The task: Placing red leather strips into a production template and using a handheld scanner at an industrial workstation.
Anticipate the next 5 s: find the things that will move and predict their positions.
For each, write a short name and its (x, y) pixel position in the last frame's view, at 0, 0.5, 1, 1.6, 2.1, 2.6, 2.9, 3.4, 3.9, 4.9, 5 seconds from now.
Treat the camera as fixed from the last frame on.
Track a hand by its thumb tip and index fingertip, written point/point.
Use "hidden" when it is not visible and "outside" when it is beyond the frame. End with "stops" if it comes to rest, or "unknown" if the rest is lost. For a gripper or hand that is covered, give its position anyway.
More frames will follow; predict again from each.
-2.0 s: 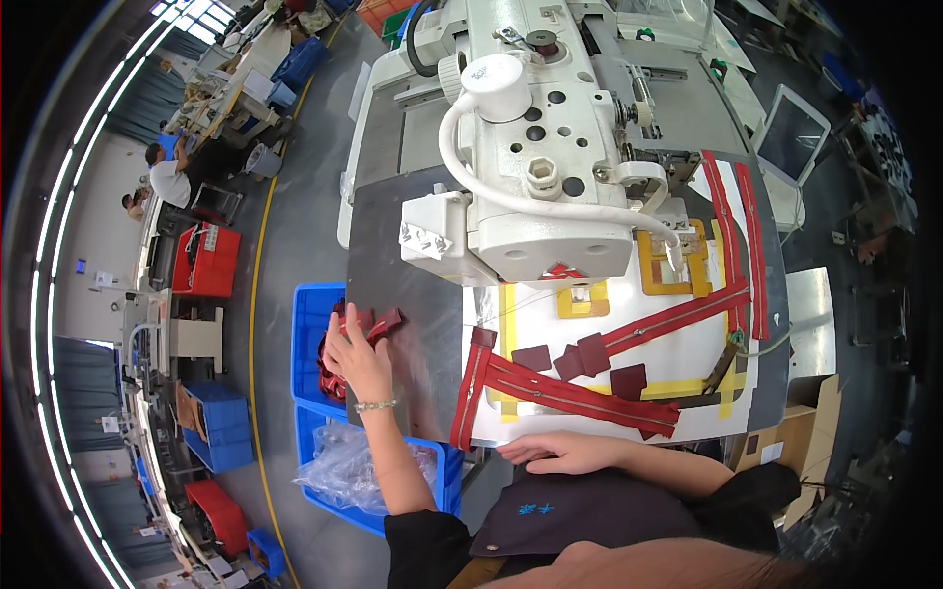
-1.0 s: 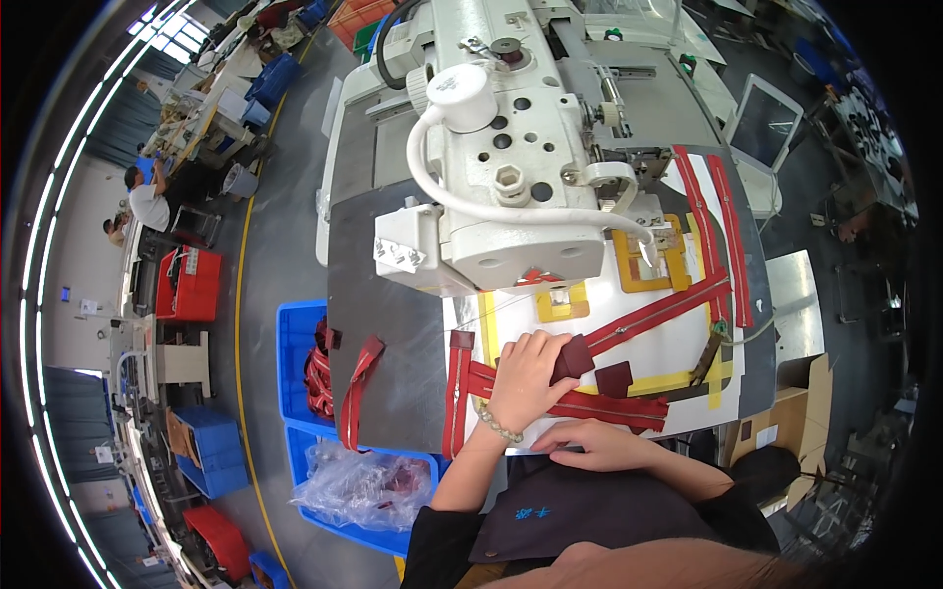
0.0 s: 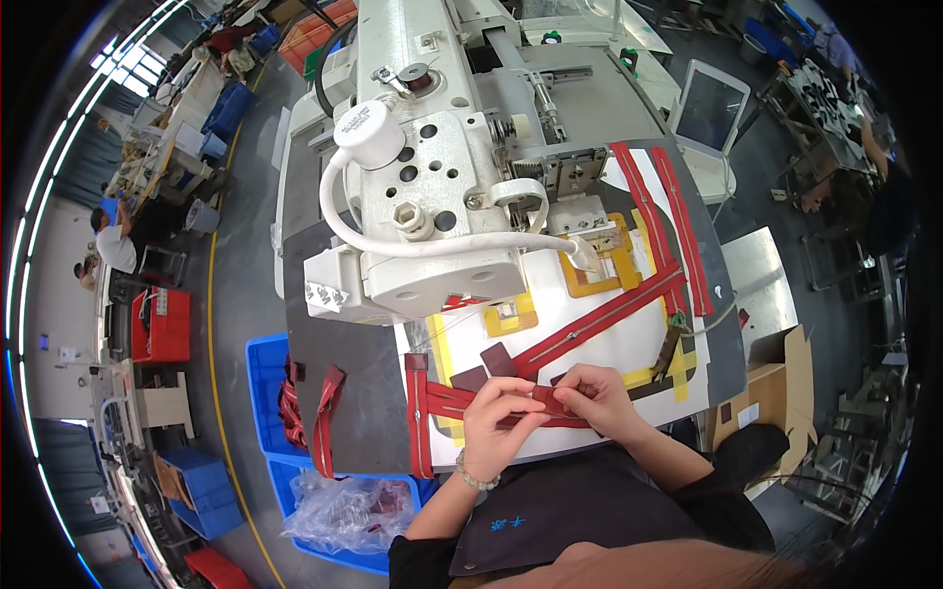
red zipper with leather end tabs: (418, 417) (418, 417) (418, 417) (418, 417) (418, 417) (418, 417) (418, 417) (418, 417) (418, 417) (357, 393) (354, 391)
small dark red leather tab: (547, 398) (542, 377) (542, 374) (544, 377) (541, 380) (540, 379) (540, 379) (540, 379) (534, 387) (517, 369) (513, 361)
left hand: (545, 414)/(542, 404) (535, 385)/(528, 386) (536, 378)/(526, 383) (542, 379)/(531, 388) (537, 375)/(527, 390) (540, 379)/(530, 390) (540, 379)/(531, 389) (539, 380)/(529, 389) (532, 387)/(508, 403) (352, 413)/(321, 388) (370, 398)/(345, 374)
right hand: (556, 394)/(557, 399) (546, 387)/(551, 380) (545, 382)/(552, 379) (550, 380)/(555, 384) (545, 393)/(551, 388) (546, 389)/(547, 389) (547, 389)/(548, 389) (547, 388)/(548, 389) (538, 397)/(545, 395) (524, 376)/(529, 377) (520, 367)/(524, 368)

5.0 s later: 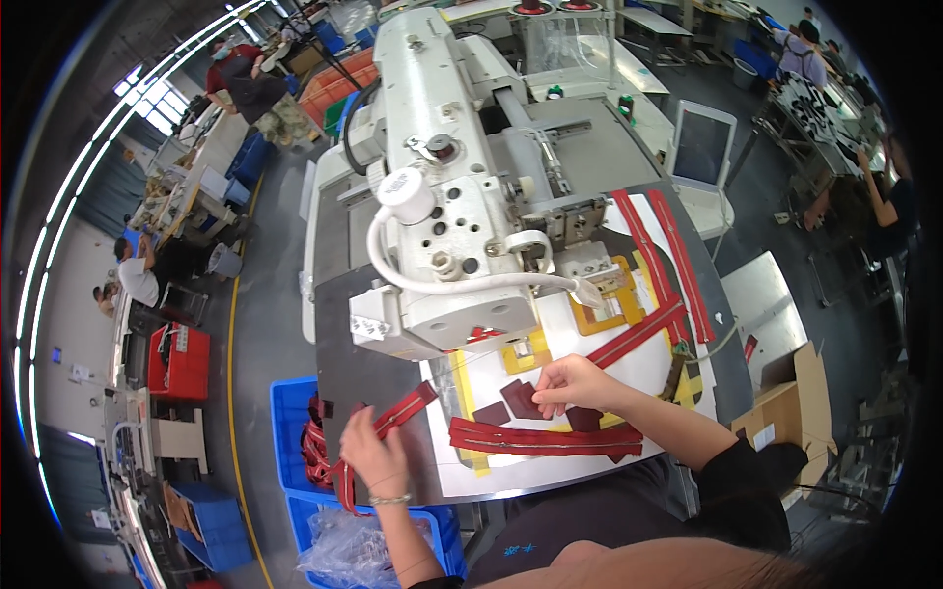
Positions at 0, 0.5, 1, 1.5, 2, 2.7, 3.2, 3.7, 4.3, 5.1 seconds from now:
small dark red leather tab: (530, 395) (525, 345) (525, 349) (528, 345) (522, 348) hidden hidden hidden hidden (523, 346)
left hand: (396, 433)/(373, 409) (520, 392)/(514, 365) (520, 380)/(516, 352) (522, 371)/(521, 349) (506, 386)/(510, 358) (478, 407)/(478, 378) (474, 409)/(474, 380) (486, 403)/(483, 384) (469, 404)/(465, 388) (527, 400)/(528, 382)
right hand: (537, 399)/(541, 401) (529, 342)/(536, 348) (526, 344)/(533, 352) (533, 349)/(544, 350) (557, 360)/(537, 350) (564, 360)/(538, 356) (563, 358)/(536, 348) (565, 363)/(541, 357) (562, 365)/(531, 360) (601, 336)/(595, 334)

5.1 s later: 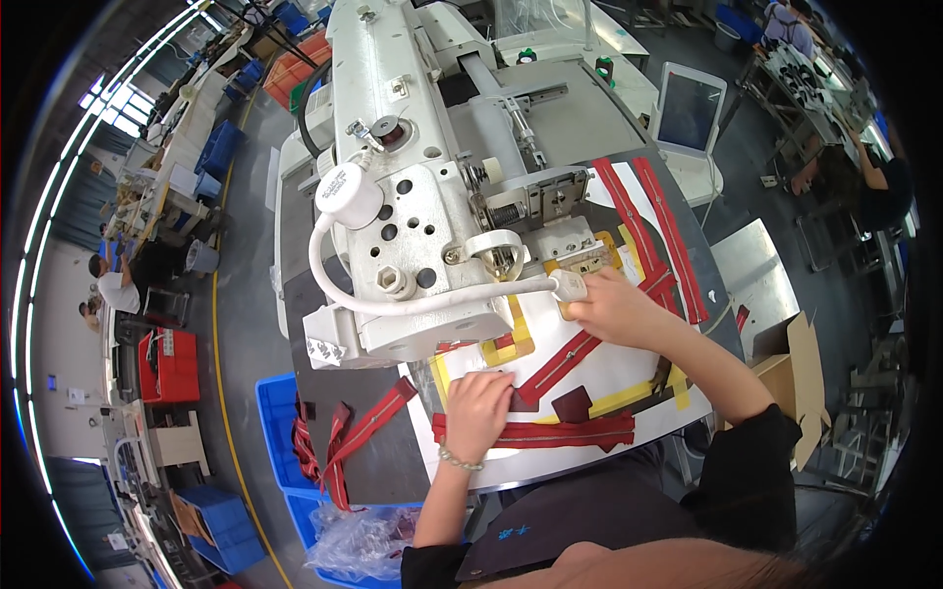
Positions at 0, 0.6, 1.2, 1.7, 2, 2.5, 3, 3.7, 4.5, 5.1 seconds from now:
long red zipper strip: (589, 339) (598, 335) (580, 333) (578, 334) (580, 316) (577, 313) (570, 312) (603, 298) (596, 295) (602, 287)
left hand: (511, 391)/(511, 373) (546, 383)/(543, 376) (544, 372)/(542, 347) (563, 386)/(552, 349) (579, 370)/(557, 332) (584, 379)/(556, 335) (577, 375)/(544, 333) (548, 399)/(539, 366) (565, 404)/(538, 358) (563, 412)/(537, 368)
right hand: (587, 320)/(580, 318) (643, 307)/(646, 289) (637, 313)/(642, 295) (648, 311)/(650, 307) (656, 273)/(655, 270) (650, 273)/(651, 274) (619, 275)/(619, 266) (545, 318)/(531, 312) (571, 342)/(552, 334) (567, 349)/(549, 338)

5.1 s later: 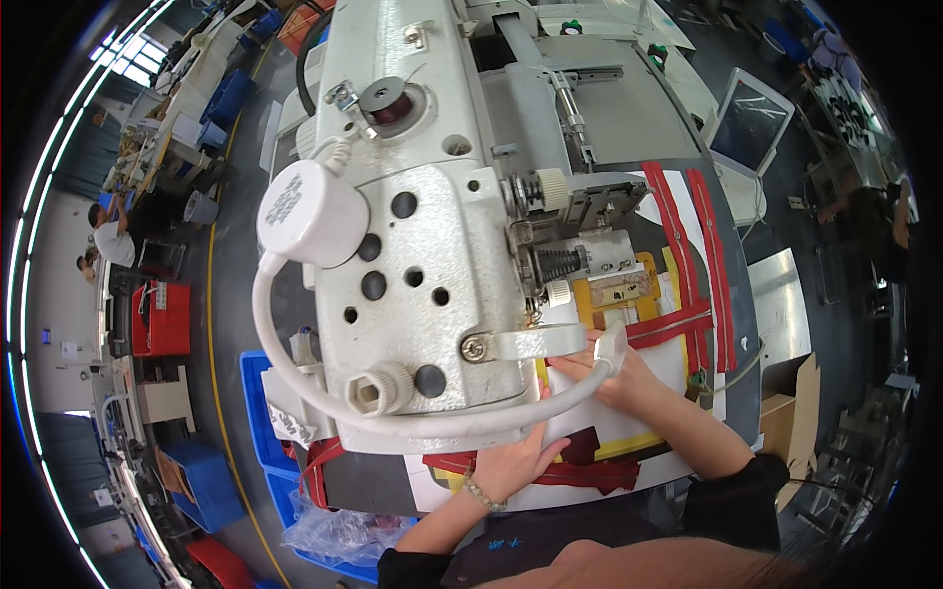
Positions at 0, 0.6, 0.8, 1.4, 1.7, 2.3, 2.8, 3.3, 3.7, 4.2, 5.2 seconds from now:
long red zipper strip: (642, 334) (634, 336) (635, 337) (634, 335) (636, 331) (653, 329) (683, 320) (688, 321) (692, 321) (632, 334) (628, 336)
left hand: (565, 443)/(544, 394) (556, 441)/(543, 401) (556, 441)/(544, 401) (556, 438)/(544, 400) (560, 438)/(550, 397) (568, 433)/(557, 393) (577, 430)/(559, 413) (578, 431)/(565, 409) (573, 436)/(564, 397) (563, 431)/(554, 402) (563, 433)/(554, 400)
right hand: (580, 377)/(563, 363) (534, 385)/(518, 369) (526, 383)/(515, 367) (537, 384)/(517, 372) (571, 365)/(550, 358) (582, 365)/(557, 358) (590, 368)/(566, 359) (590, 371)/(563, 358) (581, 371)/(556, 359) (551, 385)/(534, 377) (538, 381)/(515, 371)

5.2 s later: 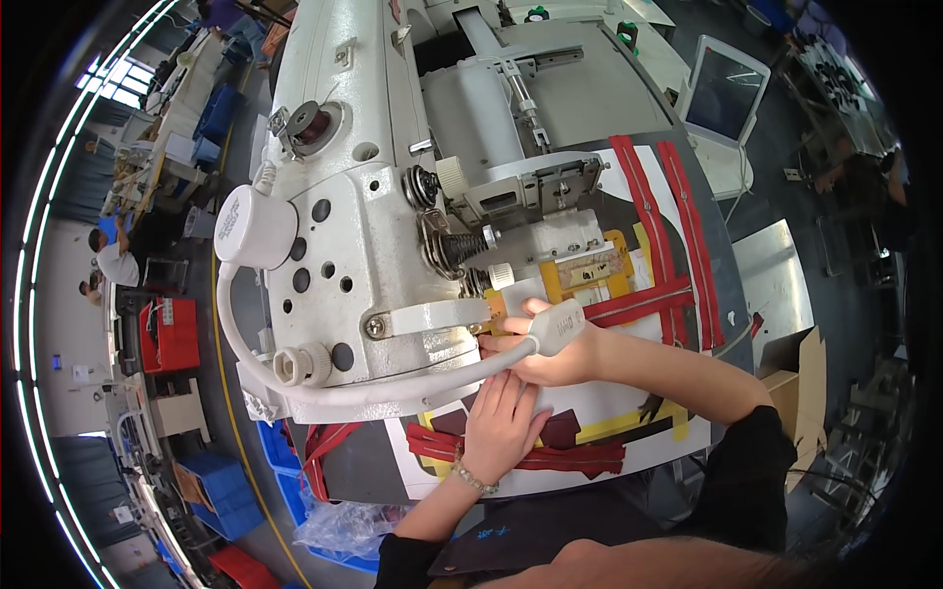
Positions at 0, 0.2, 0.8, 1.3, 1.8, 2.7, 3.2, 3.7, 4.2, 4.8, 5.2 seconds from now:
long red zipper strip: (607, 312) (616, 303) (620, 303) (615, 305) (618, 303) (610, 305) (610, 305) (638, 297) (647, 297) (639, 303) (634, 303)
left hand: (546, 413)/(534, 380) (549, 408)/(535, 377) (550, 407)/(538, 376) (553, 410)/(537, 376) (554, 413)/(542, 378) (564, 444)/(565, 434) (567, 442)/(564, 432) (557, 408)/(547, 376) (559, 411)/(545, 373) (559, 420)/(546, 381) (557, 423)/(546, 382)
right hand: (516, 362)/(492, 353) (534, 351)/(518, 340) (550, 346)/(524, 339) (520, 362)/(500, 356) (545, 360)/(528, 351) (504, 555)/(458, 542) (566, 572)/(500, 561) (574, 356)/(542, 344) (580, 347)/(549, 333) (570, 352)/(542, 339) (565, 356)/(540, 339)

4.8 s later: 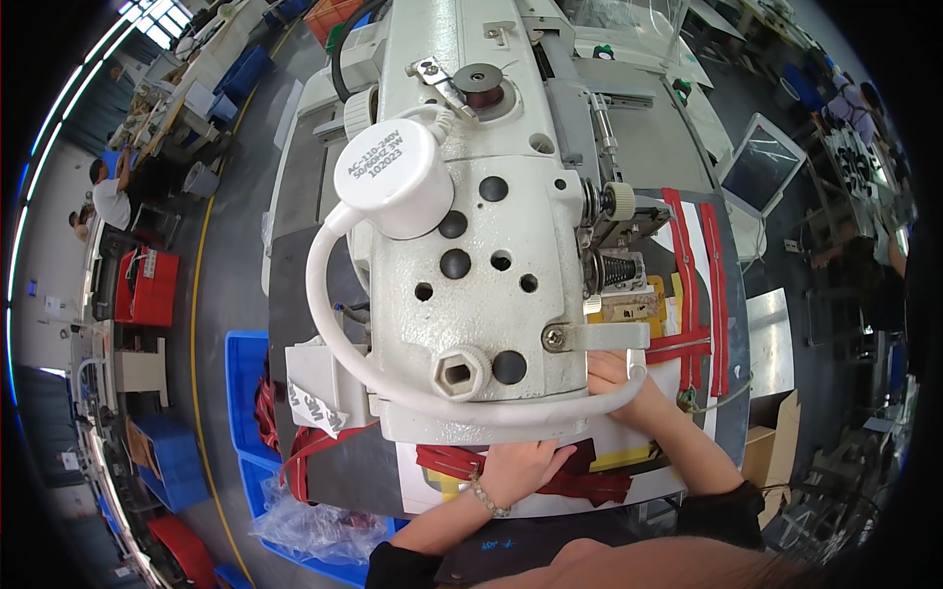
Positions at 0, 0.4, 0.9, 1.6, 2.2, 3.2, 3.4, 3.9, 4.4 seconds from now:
long red zipper strip: (656, 349) (652, 348) (650, 350) (653, 352) (650, 349) (632, 348) stops
left hand: (569, 450)/(564, 411) (566, 453)/(564, 412) (568, 452)/(561, 409) (569, 460)/(565, 416) (563, 440)/(557, 407) (496, 399)/(509, 377) (498, 402)/(512, 378) (502, 390)/(511, 372) (499, 398)/(501, 373)
right hand: (590, 386)/(568, 370) (587, 390)/(567, 370) (586, 390)/(566, 369) (586, 391)/(566, 369) (570, 393)/(553, 377) (566, 395)/(554, 378) (564, 397)/(552, 380) (564, 397)/(553, 379) (559, 389)/(555, 377)

